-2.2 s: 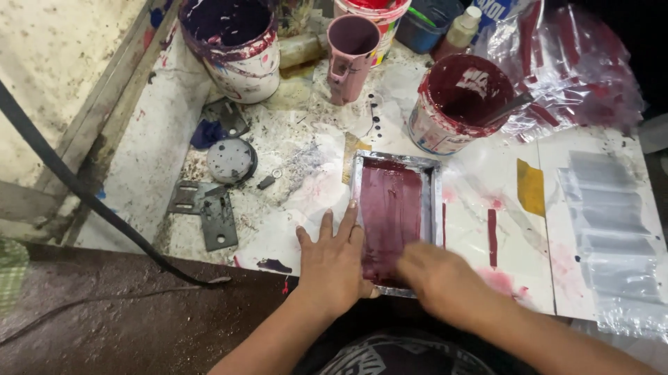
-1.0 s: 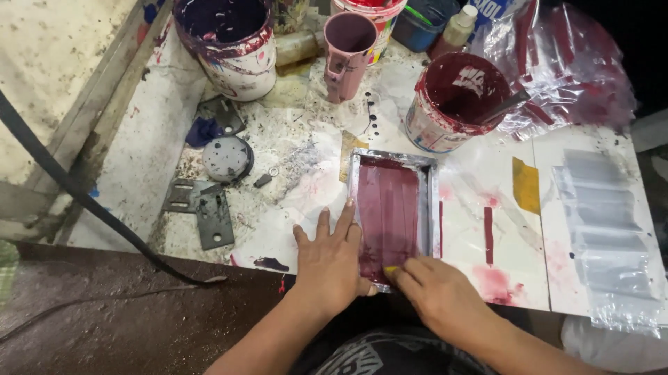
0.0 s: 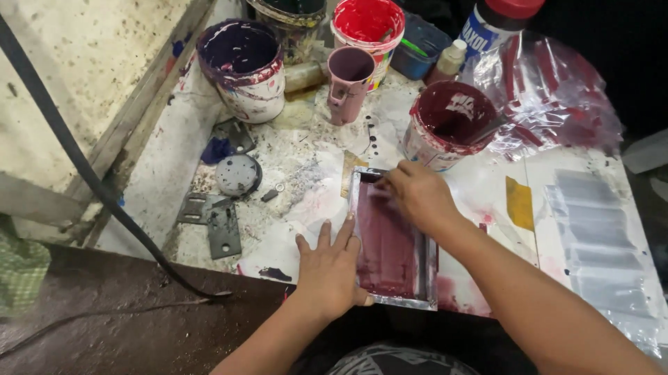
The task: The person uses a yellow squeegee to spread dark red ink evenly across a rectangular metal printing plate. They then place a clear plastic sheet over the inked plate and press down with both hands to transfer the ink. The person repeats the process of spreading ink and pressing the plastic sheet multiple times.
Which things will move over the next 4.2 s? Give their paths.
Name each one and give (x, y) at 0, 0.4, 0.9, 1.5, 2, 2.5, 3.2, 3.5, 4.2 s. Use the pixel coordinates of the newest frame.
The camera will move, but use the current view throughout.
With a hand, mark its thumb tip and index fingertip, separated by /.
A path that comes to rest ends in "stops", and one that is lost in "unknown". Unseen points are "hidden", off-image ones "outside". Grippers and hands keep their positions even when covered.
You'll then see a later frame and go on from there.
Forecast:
yellow squeegee: (382, 184) (381, 250) (387, 291) (396, 182) (394, 285) (396, 281) (385, 239) (388, 285) (387, 190)
left hand: (372, 302)/(355, 245) (371, 303)/(355, 240) (365, 285)/(354, 236) (374, 302)/(354, 239) stops
right hand: (388, 185)/(390, 186) (389, 262)/(381, 248) (387, 300)/(391, 298) (403, 181)/(405, 180) (399, 299)/(401, 297) (401, 280)/(401, 276) (396, 250)/(386, 235) (393, 298)/(392, 295) (388, 193)/(394, 191)

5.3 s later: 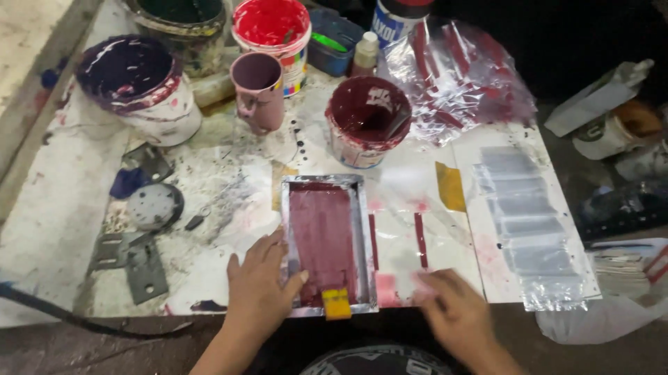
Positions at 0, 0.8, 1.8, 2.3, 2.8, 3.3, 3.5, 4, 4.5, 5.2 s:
metal-framed printing screen: (327, 243) (327, 244) (197, 221) (191, 203) (186, 201) stops
clear plastic sheet with red stripes: (379, 241) (379, 241) (379, 241) (379, 241) (379, 241) (379, 241) (380, 241) (377, 244) (411, 230) (411, 237)
left hand: (304, 274)/(287, 247) (288, 248)/(278, 260) (142, 228)/(137, 238) (130, 200)/(133, 202) (209, 203)/(199, 188) (297, 227)/(290, 227) (295, 225)/(291, 228) (302, 230)/(305, 227) (327, 221)/(328, 222) (317, 215)/(318, 217)
right hand: (420, 294)/(417, 276) (462, 259)/(462, 248) (475, 258)/(474, 244) (473, 256)/(474, 243) (465, 258)/(471, 243) (469, 254)/(467, 252) (474, 251)/(471, 251) (463, 244)/(462, 245) (498, 246)/(491, 247) (493, 251)/(496, 259)

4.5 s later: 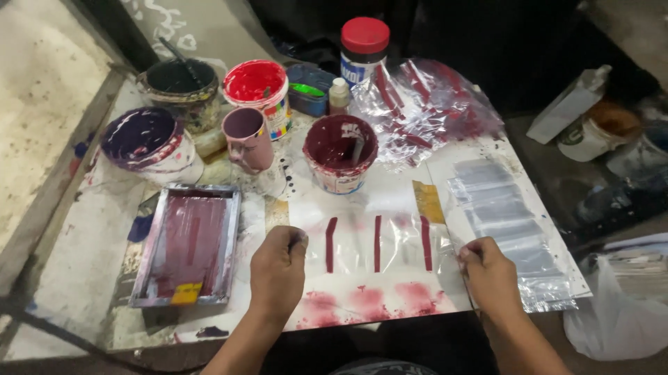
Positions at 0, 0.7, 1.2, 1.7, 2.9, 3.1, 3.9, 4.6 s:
clear plastic sheet with red stripes: (378, 244) (379, 251) (430, 187) (443, 90) (418, 86) stops
blank clear plastic sheet: hidden hidden hidden hidden hidden (501, 222) (519, 227) (524, 242)
left hand: (300, 242)/(302, 243) (293, 238)/(294, 240) (340, 168)/(336, 175) (356, 77)/(361, 79) (443, 165)/(446, 165) (496, 223)/(486, 199) (523, 232)/(506, 252) (525, 234)/(520, 242)
right hand: (467, 252)/(462, 255) (464, 258)/(468, 265) (536, 196)/(528, 189) (531, 78)/(529, 78) (526, 244)/(525, 224) (523, 267)/(529, 245) (551, 231)/(548, 233) (552, 259)/(540, 252)

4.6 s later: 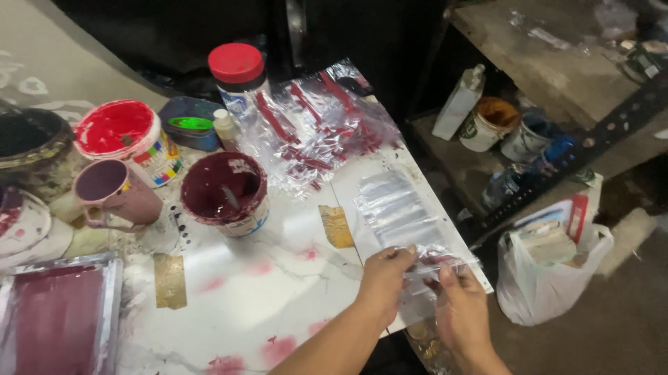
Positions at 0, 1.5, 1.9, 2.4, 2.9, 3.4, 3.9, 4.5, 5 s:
blank clear plastic sheet: (415, 255) (270, 321) (271, 310) stops
left hand: (416, 247)/(415, 254) (177, 365)/(186, 341) (177, 349)/(180, 325) (180, 347)/(187, 323) (176, 345)/(183, 323) (177, 345)/(182, 322) (178, 346)/(183, 325) (179, 345)/(181, 325) (184, 346)/(188, 324)
right hand: (443, 267)/(435, 260) (356, 296)/(354, 266) (362, 291)/(357, 253) (356, 279)/(357, 245) (351, 274)/(356, 246) (353, 271)/(358, 242) (350, 281)/(349, 256) (343, 306)/(346, 284) (348, 301)/(352, 280)

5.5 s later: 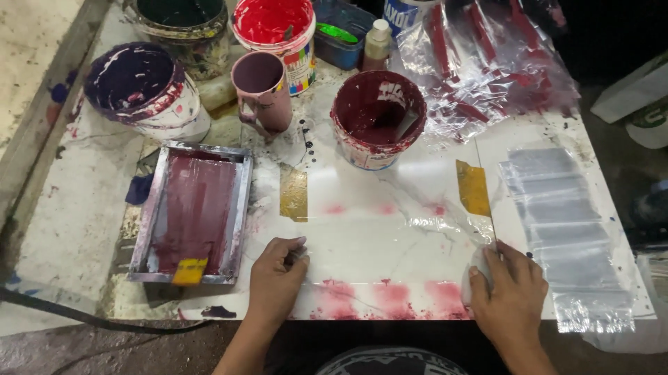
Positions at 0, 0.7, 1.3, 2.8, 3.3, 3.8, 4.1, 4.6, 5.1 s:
left hand: (304, 258)/(305, 241) (293, 252)/(285, 233) (340, 282)/(321, 240) (340, 284)/(325, 250) (338, 284)/(320, 253) (339, 282)/(318, 250) stops
right hand: (479, 271)/(486, 250) (483, 270)/(490, 245) (456, 277)/(467, 245) (458, 275)/(470, 247) (458, 275)/(467, 256) (459, 274)/(469, 255) stops

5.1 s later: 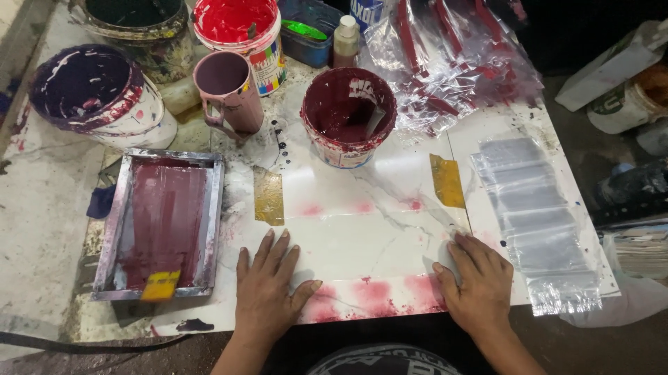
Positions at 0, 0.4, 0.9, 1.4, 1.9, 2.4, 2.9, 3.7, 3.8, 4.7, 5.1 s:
metal-framed printing screen: (162, 223) (162, 223) (162, 223) (162, 223) (168, 221) (172, 222) (202, 236) (413, 247) (416, 242) stops
left hand: (318, 283)/(296, 250) (317, 281)/(296, 248) (319, 282)/(296, 250) (288, 278)/(268, 259) (108, 227)/(92, 234) (127, 227)/(117, 246) (146, 248)/(140, 273) (372, 252)/(364, 266) (374, 249)/(368, 265) (385, 242)/(374, 246) (385, 244)/(374, 242)
right hand: (440, 264)/(449, 246) (441, 265)/(450, 247) (442, 264)/(450, 247) (449, 265)/(454, 245) (445, 262)/(453, 243) (447, 257)/(453, 241) (444, 264)/(452, 246) (497, 315)/(486, 302) (500, 321)/(487, 309) (498, 316)/(490, 296) (500, 316)/(490, 298)

